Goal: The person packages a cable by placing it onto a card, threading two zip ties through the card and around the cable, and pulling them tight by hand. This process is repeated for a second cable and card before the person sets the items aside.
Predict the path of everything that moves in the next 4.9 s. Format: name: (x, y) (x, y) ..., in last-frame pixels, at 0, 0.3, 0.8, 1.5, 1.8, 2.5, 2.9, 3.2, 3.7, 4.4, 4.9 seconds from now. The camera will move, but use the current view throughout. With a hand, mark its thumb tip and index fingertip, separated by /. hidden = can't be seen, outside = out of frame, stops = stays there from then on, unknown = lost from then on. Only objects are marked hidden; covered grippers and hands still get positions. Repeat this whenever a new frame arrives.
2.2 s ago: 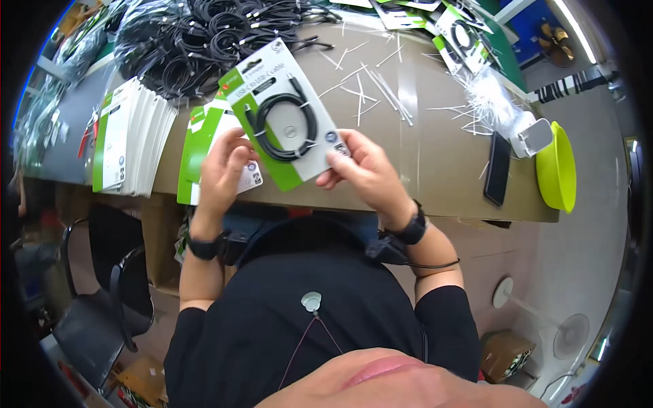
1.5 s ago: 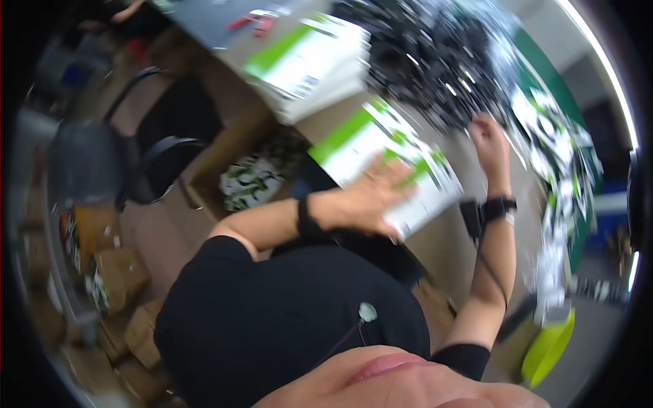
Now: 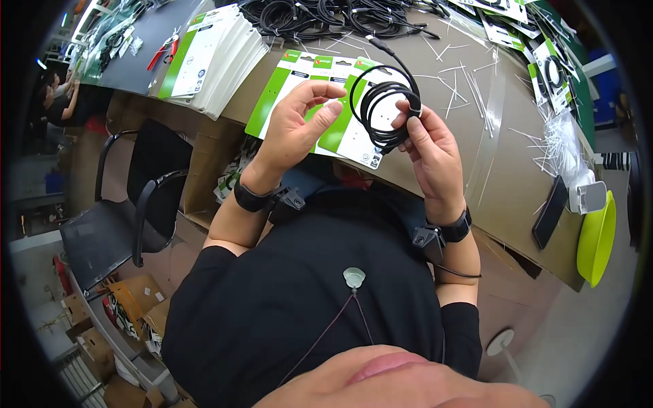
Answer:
coiled black USB cable: (387, 107) (377, 112) (324, 102) (273, 99) (339, 134) (343, 150) (328, 157) (354, 136) (369, 109) (385, 118) (379, 125)
left hand: (337, 105)/(341, 93) (317, 123)/(326, 112) (290, 92)/(316, 109) (208, 76)/(241, 117) (289, 85)/(316, 144) (318, 102)/(329, 150) (307, 120)/(317, 157) (326, 109)/(340, 135) (338, 84)/(350, 102) (361, 91)/(365, 108) (356, 92)/(364, 114)
right hand: (413, 118)/(398, 103) (394, 129)/(386, 110) (395, 144)/(402, 110) (347, 205)/(343, 155) (391, 135)/(369, 117) (408, 120)/(371, 104) (363, 123)/(338, 119) (385, 112)/(378, 96) (412, 117)/(405, 100) (407, 107)/(411, 123) (412, 106)/(392, 102)

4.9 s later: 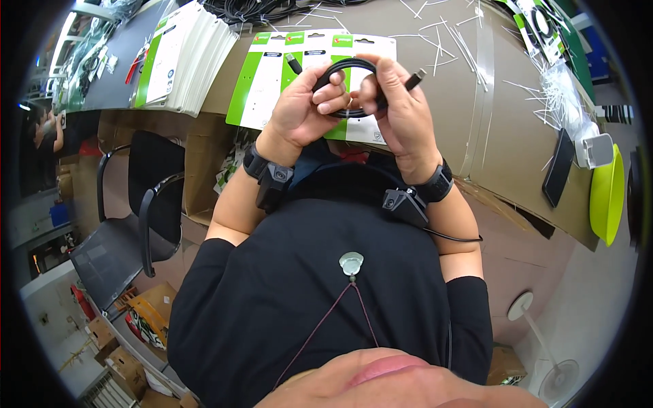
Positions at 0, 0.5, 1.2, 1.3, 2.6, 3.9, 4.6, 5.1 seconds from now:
coiled black USB cable: (352, 88) (356, 94) (355, 76) (354, 76) (305, 27) (277, 41) (342, 67) (358, 89)
green and white packaging card: (360, 90) (360, 90) (360, 90) (359, 83) (332, 27) (331, 33) (382, 73) (372, 104)
white zip tie: hidden hidden hidden hidden hidden (343, 70) (366, 90) (366, 111)
left hand: (321, 56)/(333, 78) (350, 75)/(366, 76) (341, 70)/(351, 56) (341, 68)/(350, 55) (311, 60)/(316, 43) (293, 61)/(303, 45) (331, 93)/(343, 68) (342, 105)/(365, 88)
right hand: (385, 59)/(363, 59) (385, 70)/(367, 69) (393, 63)/(385, 59) (378, 58)/(371, 57) (441, 47)/(449, 35) (378, 98)/(379, 97) (379, 84)/(384, 71) (382, 83)/(383, 78)

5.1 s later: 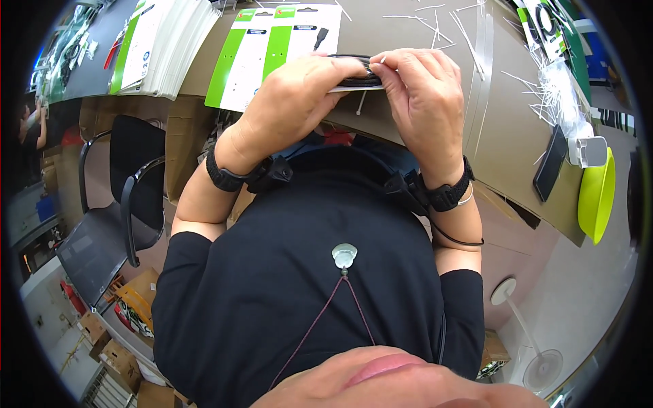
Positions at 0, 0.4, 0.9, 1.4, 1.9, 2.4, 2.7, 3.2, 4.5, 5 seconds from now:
coiled black USB cable: (355, 70) (348, 78) (341, 73) (337, 72) (333, 72) (335, 73) hidden hidden (329, 48) (314, 52)
green and white packaging card: (367, 87) (371, 96) (363, 89) (360, 88) (356, 87) (353, 85) (344, 76) (354, 98) (362, 93) (355, 96)
white zip tie: (363, 96) (394, 80) (363, 75) (362, 78) (349, 77) (359, 116) (379, 121) (396, 88) (382, 86) (370, 85)
left hand: (335, 88)/(363, 69) (334, 98)/(358, 87) (332, 97)/(347, 88) unknown
right hand: (384, 65)/(386, 59) (392, 67)/(381, 59) (368, 62)/(367, 50) (368, 66)/(369, 55) (366, 108)/(353, 101) (369, 122)/(361, 115) (390, 120)/(382, 116) (399, 85)/(393, 85) (388, 92)/(390, 80) (380, 88)/(383, 81)

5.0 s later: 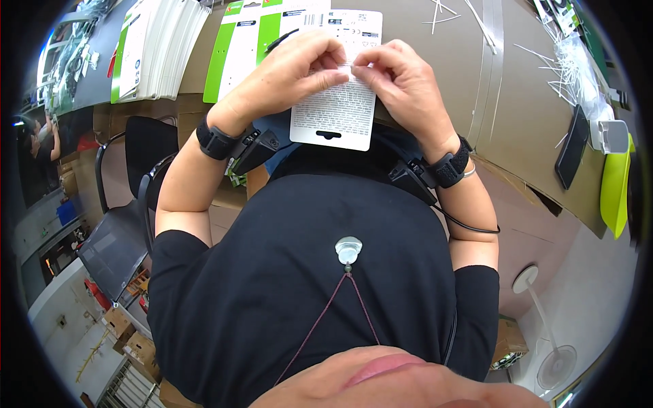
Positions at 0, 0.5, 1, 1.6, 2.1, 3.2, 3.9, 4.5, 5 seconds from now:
coiled black USB cable: (281, 40) (273, 42) (287, 60) (303, 82) (311, 75) (326, 69) (251, 37) hidden hidden
green and white packaging card: (336, 82) (332, 78) (310, 58) (317, 88) (318, 73) (353, 65) (269, 24) (189, 61) (184, 69)
white zip tie: (348, 67) (361, 62) (323, 57) (312, 106) (313, 93) (346, 95) (317, 63) (212, 71) (219, 96)
white zip tie: hidden hidden hidden hidden hidden hidden (492, 8) (261, 54) (256, 50)
left hand: (337, 73)/(338, 59) (331, 84)/(356, 64) (255, 53)/(258, 33) (288, 65)/(286, 49) (292, 72)/(305, 47) (315, 51)/(317, 51) (238, 47)/(285, 29) (181, 53)/(233, 32) (172, 64)/(234, 36)
right hand: (360, 70)/(364, 61) (364, 63)/(366, 55) (351, 72)/(355, 27) (319, 78)/(324, 60) (323, 59)/(320, 42) (475, 27)/(482, 16) (491, 7)/(482, 6) (302, 59)/(310, 55) (299, 58)/(309, 56)

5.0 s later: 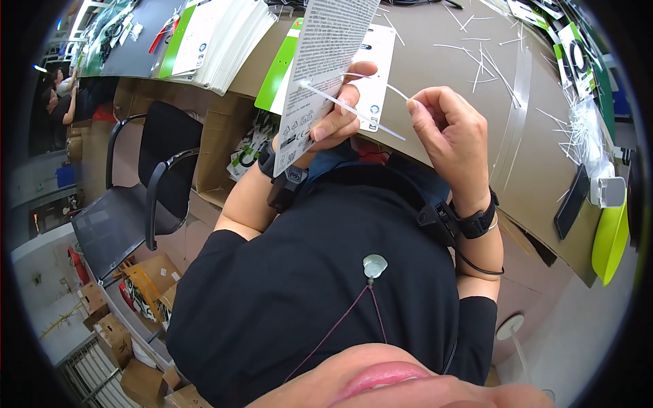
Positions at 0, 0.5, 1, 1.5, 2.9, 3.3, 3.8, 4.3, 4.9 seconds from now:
coiled black USB cable: hidden hidden (376, 89) (413, 89) (482, 119) (481, 123) (478, 119) (481, 121) (477, 130)
green and white packaging card: (321, 73) (329, 72) (398, 85) (433, 82) (490, 109) (489, 113) (487, 107) (490, 110) (492, 119)
white zip tie: (349, 109) (356, 109) (404, 109) hidden hidden hidden hidden hidden hidden
white zip tie: (381, 83) (390, 86) (483, 75) (451, 106) (481, 122) (479, 125) (479, 123) (478, 123) hidden
left hand: (308, 63)/(377, 67) (314, 65)/(382, 66) (352, 73)/(372, 63) (409, 87)/(408, 66) (476, 121)/(475, 96) (473, 125)/(475, 104) (470, 120)/(472, 102) (472, 122)/(476, 104) (468, 139)/(485, 118)
right hand: (415, 103)/(419, 103) (422, 109)/(426, 108) (464, 93)/(469, 80) (450, 106)/(447, 94) (485, 135)/(484, 138) (482, 139)/(482, 145) (483, 136)/(482, 142) (482, 135)/(481, 142) (477, 130)/(476, 136)

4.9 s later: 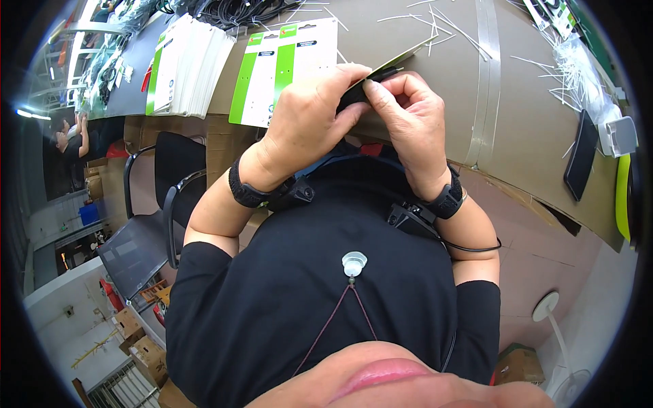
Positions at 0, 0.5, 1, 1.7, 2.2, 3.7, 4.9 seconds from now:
coiled black USB cable: (367, 86) (333, 89) (299, 94) (305, 95) (299, 97) hidden (274, 57)
green and white packaging card: (383, 67) (327, 69) (305, 81) (308, 90) (304, 93) (234, 73) (285, 45)
white zip tie: hidden hidden (317, 103) (327, 98) hidden hidden (294, 46)
white zip tie: hidden hidden (289, 76) (287, 82) hidden hidden (259, 51)
left hand: (357, 99)/(363, 70) (327, 113)/(343, 92) (287, 85)/(287, 64) (296, 95)/(299, 79) (289, 95)/(291, 79) (257, 81)/(274, 89) (248, 69)/(272, 44)
right hand: (370, 86)/(376, 93) (341, 76)/(345, 62) outside (330, 68)/(334, 60) (300, 124)/(293, 114) (306, 77)/(307, 75) (463, 30)/(463, 32)

